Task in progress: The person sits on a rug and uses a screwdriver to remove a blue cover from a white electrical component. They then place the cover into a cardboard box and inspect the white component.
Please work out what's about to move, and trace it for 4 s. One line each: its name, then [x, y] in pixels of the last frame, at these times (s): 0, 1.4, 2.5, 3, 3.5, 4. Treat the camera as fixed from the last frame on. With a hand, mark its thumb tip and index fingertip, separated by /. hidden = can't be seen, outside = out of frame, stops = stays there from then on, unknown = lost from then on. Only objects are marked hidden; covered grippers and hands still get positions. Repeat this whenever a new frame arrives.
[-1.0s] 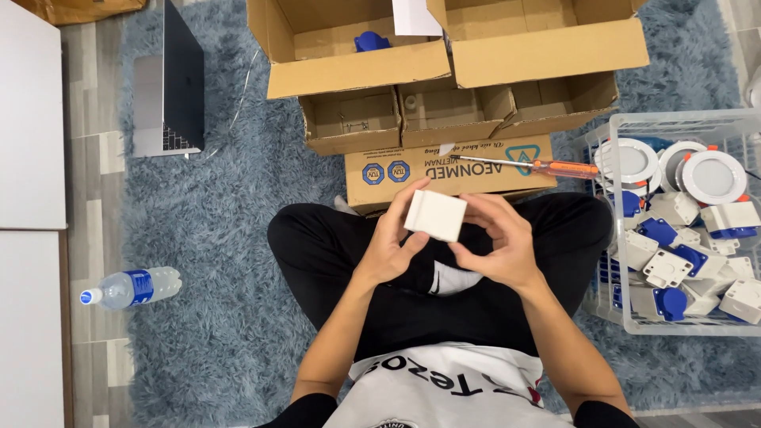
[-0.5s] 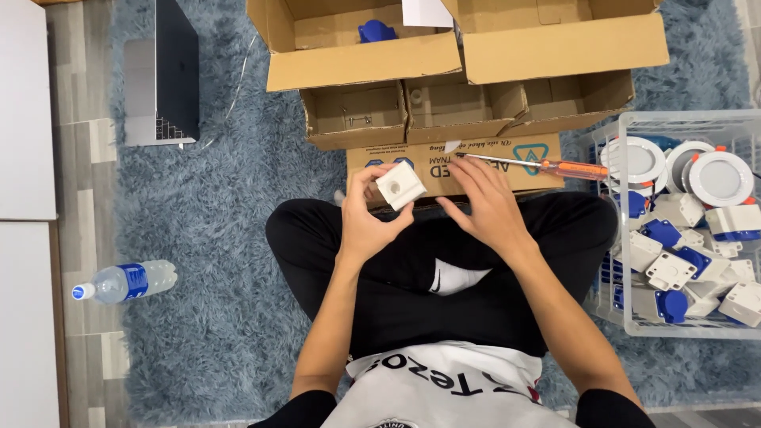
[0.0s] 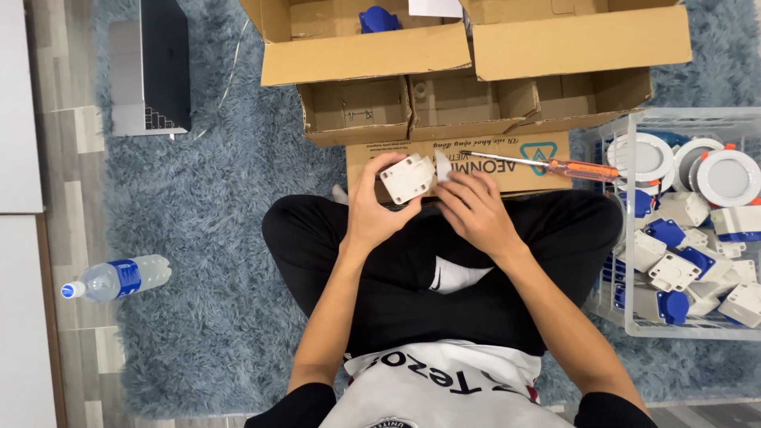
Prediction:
white electrical component housing: [407, 178] [434, 177] stops
left hand: [421, 195]/[398, 154] [445, 195]/[427, 161] stops
right hand: [438, 200]/[434, 189] [447, 175]/[439, 172] [450, 179]/[444, 179] stops

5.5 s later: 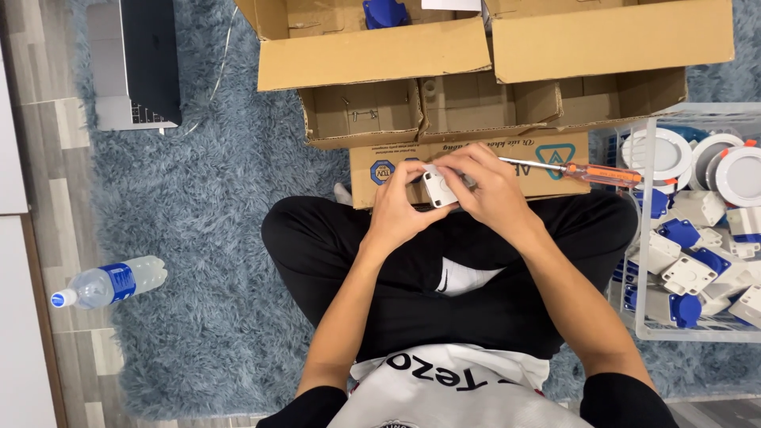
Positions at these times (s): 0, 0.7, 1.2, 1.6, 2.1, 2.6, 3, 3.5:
white electrical component housing: [440, 185] [441, 186] [441, 186] [441, 186] [440, 188] [448, 185] [434, 208] [486, 193]
small white wiping scrap: [429, 168] [431, 168] [431, 165] [431, 166] [429, 170] [459, 174] [485, 177] hidden
left hand: [454, 211]/[427, 171] [453, 209]/[425, 171] [455, 209]/[426, 173] [455, 210]/[426, 172] [455, 210]/[427, 172] [457, 211]/[431, 172] [423, 202]/[429, 175] [446, 244]/[420, 194]
right hand: [441, 166]/[436, 166] [443, 167]/[436, 166] [443, 164]/[436, 163] [443, 164]/[436, 163] [442, 167]/[434, 166] [494, 166]/[490, 162] [489, 190]/[488, 179] [481, 218]/[499, 164]

